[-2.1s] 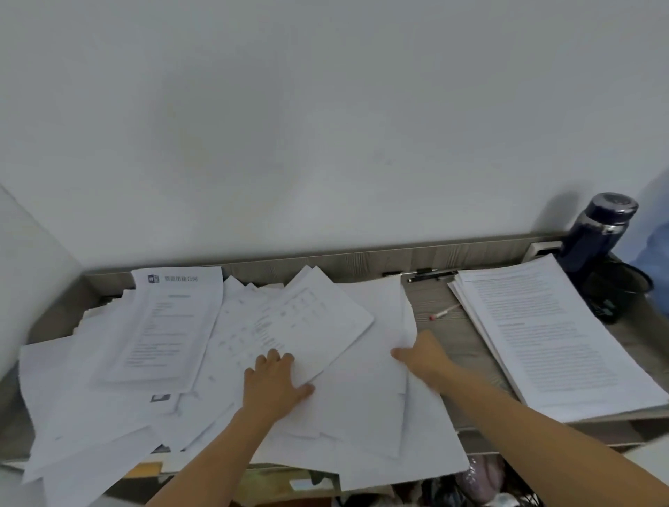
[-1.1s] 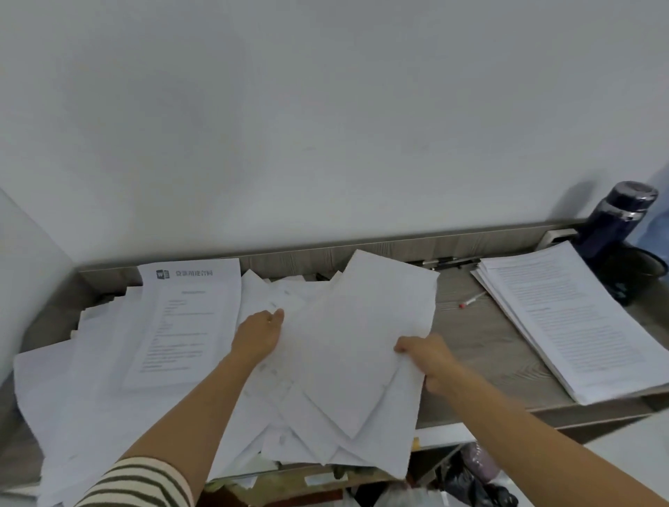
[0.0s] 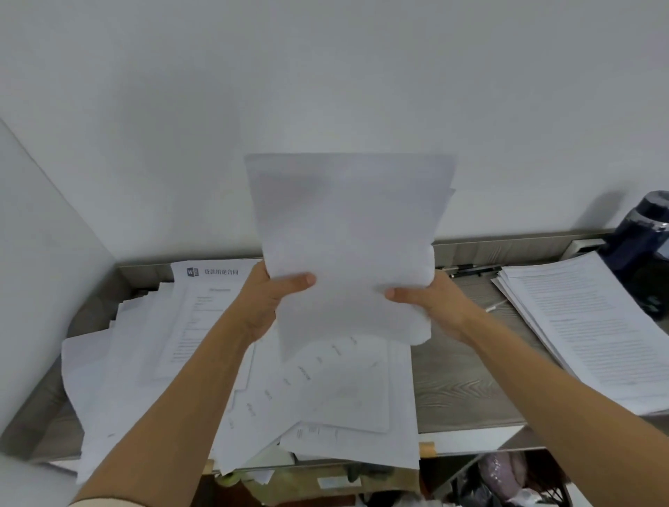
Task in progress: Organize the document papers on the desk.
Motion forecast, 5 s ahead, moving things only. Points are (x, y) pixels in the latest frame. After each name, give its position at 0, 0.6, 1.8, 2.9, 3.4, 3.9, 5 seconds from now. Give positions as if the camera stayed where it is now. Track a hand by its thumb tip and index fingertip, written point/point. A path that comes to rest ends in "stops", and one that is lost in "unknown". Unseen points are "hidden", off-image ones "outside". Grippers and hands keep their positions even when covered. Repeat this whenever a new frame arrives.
bundle of blank white sheets: (350, 251) (357, 301) (295, 362) (355, 290) (383, 270) (544, 318) (561, 318)
left hand: (317, 282)/(315, 260) (270, 323)/(248, 316) (240, 364)/(219, 365) (315, 303)/(309, 287) (363, 284)/(364, 279) (528, 327)/(522, 312) (377, 327)/(369, 318)
right hand: (384, 299)/(383, 278) (380, 308)/(378, 301) (296, 340)/(302, 340) (380, 300)/(375, 286) (439, 284)/(435, 287) (614, 307)/(614, 308) (474, 316)/(467, 307)

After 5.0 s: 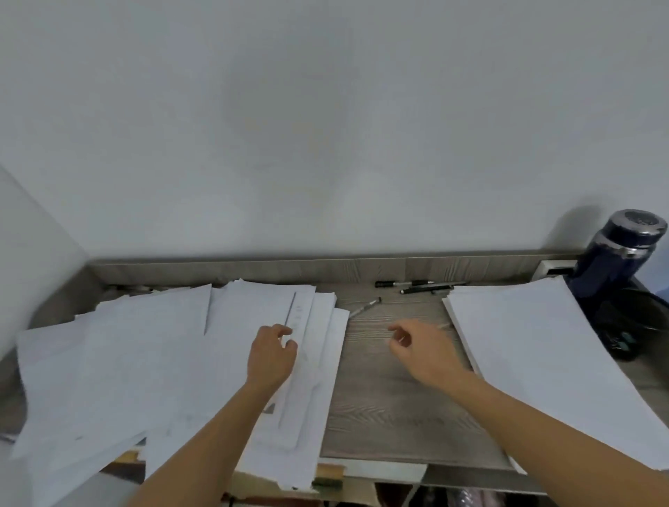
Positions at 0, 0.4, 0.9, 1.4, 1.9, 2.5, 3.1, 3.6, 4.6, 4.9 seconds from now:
paper bundle with gray-bordered top sheet: (249, 350) (242, 353) (243, 347) (291, 330) (245, 371) (207, 382) (219, 365) (191, 398) (215, 288) (232, 282)
left hand: (290, 340)/(288, 330) (190, 362)/(175, 348) (151, 351)/(139, 338) (179, 360)/(173, 340) (194, 336)/(193, 342) (163, 360)/(174, 346) (177, 337)/(186, 328) (149, 368)/(153, 358) (141, 280)/(147, 268) (158, 277)/(152, 245)
right hand: (388, 339)/(386, 328) (276, 333)/(304, 327) (280, 321)/(279, 327) (303, 277)/(301, 284) (282, 333)/(286, 323) (336, 343)/(334, 342) (246, 290)/(245, 296) (272, 342)/(293, 334) (273, 234)/(274, 248) (228, 283)/(237, 267)

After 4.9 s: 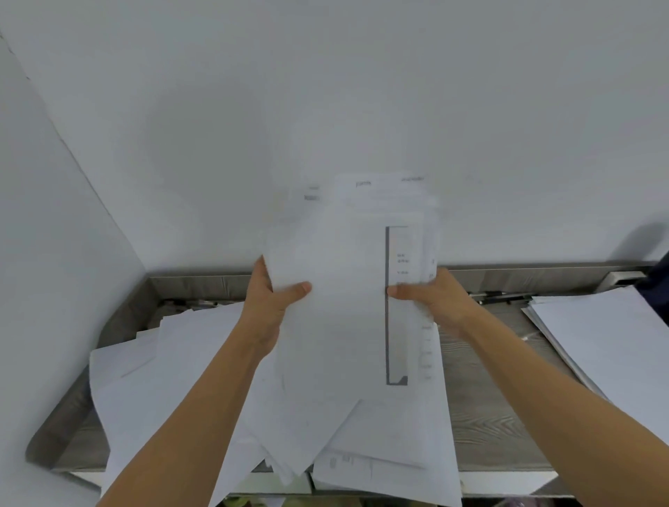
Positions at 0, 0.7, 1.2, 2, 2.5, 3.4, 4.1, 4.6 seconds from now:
paper bundle with gray-bordered top sheet: (353, 293) (354, 302) (382, 268) (622, 361) (604, 355) stops
paper bundle with faint table lines: (298, 423) (298, 423) (298, 423) (298, 423) (298, 423) (356, 352) (367, 360) (372, 312)
left hand: (311, 287)/(292, 254) (322, 309)/(316, 290) (357, 288)/(356, 278) (606, 387)/(602, 364) (580, 376)/(573, 364) (298, 376)/(281, 360) (314, 378)/(305, 352) (252, 373)/(225, 357)
right hand: (388, 292)/(385, 276) (384, 303)/(381, 284) (428, 300)/(423, 297) outside outside (372, 347)/(374, 348) (408, 340)/(411, 334) (418, 302)/(412, 303)

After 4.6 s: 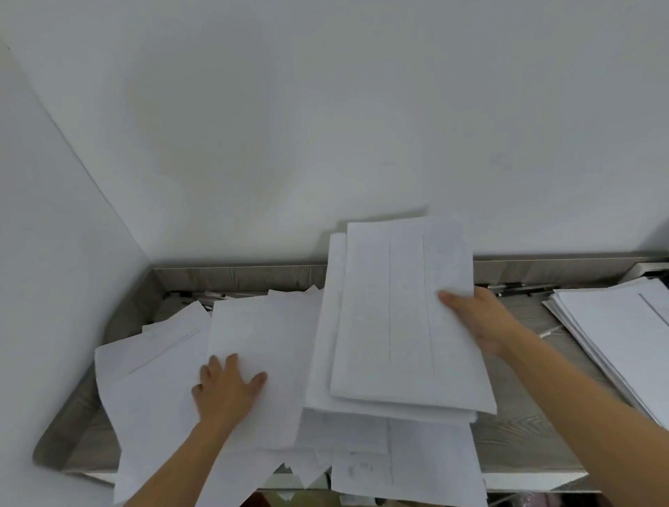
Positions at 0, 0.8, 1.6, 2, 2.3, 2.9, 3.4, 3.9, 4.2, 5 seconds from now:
paper bundle with faint table lines: (402, 316) (324, 340) (317, 276) (319, 302) (324, 315) (430, 317) (631, 354) (625, 347) stops
bundle of off-white sheets: hidden hidden hidden (413, 402) (413, 402) (413, 402) (413, 402) (413, 402) (413, 402) (425, 371)
left hand: (262, 370)/(232, 354) (228, 356)/(224, 366) (263, 303)/(264, 279) (280, 305)/(275, 280) (298, 337)/(292, 314) (407, 305)/(399, 294) (612, 371)/(614, 350) (664, 400)/(648, 391) (547, 352)/(543, 343) (317, 358)/(302, 348)
right hand: (437, 296)/(431, 297) (359, 323)/(359, 322) (351, 270)/(347, 250) (341, 294)/(337, 266) (346, 333)/(341, 304) (490, 305)/(488, 307) outside outside (648, 341)/(640, 330) (426, 309)/(429, 319)

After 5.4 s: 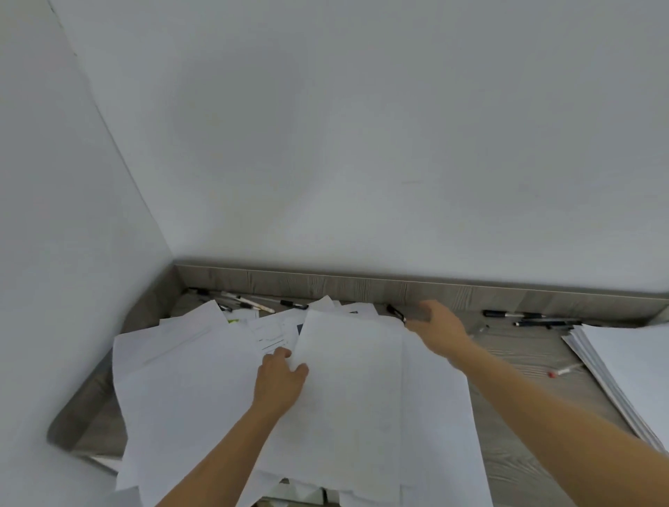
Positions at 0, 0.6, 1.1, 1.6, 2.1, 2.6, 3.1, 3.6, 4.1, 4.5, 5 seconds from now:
bundle of off-white sheets: (340, 402) (364, 387) (372, 393) (333, 390) (341, 311) (364, 342) (372, 325) (653, 378) outside (583, 353) (583, 353)
left hand: (304, 362)/(289, 351) (333, 365)/(328, 359) (327, 376)/(322, 369) (295, 378)/(297, 368) (306, 313)/(307, 284) (339, 339)/(333, 310) (340, 319)/(339, 300) (497, 338)/(494, 324) outside (653, 416)/(637, 398) (404, 375)/(395, 362)
right hand: (406, 323)/(422, 304) (434, 352)/(444, 338) (422, 386)/(427, 378) (397, 363)/(405, 357) (423, 288)/(405, 299) (399, 329)/(394, 322) (397, 327)/(392, 312) (626, 363)/(641, 377) outside outside (513, 372)/(505, 360)

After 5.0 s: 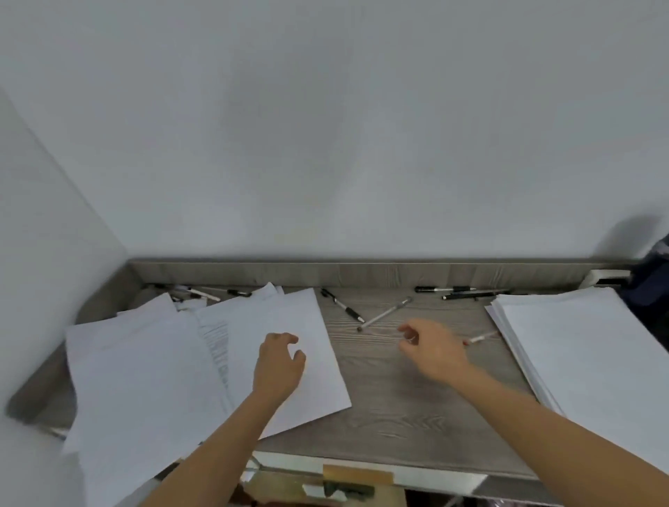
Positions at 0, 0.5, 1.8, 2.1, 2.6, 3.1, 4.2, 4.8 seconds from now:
bundle of plain white sheets: (172, 392) (171, 386) (215, 380) (186, 317) (219, 307) (231, 298) (524, 345) (580, 378)
left hand: (300, 349)/(296, 339) (192, 383)/(183, 360) (149, 377)/(153, 350) (139, 315)/(154, 301) (194, 300)/(189, 281) (194, 296)/(197, 281) (475, 368)/(466, 336) (534, 400)/(538, 390)
right hand: (400, 341)/(399, 331) (261, 350)/(278, 347) (240, 351)/(248, 343) (227, 299)/(228, 292) (246, 294)/(251, 279) (240, 301)/(254, 286) (586, 342)/(582, 347) (651, 383)/(667, 357)

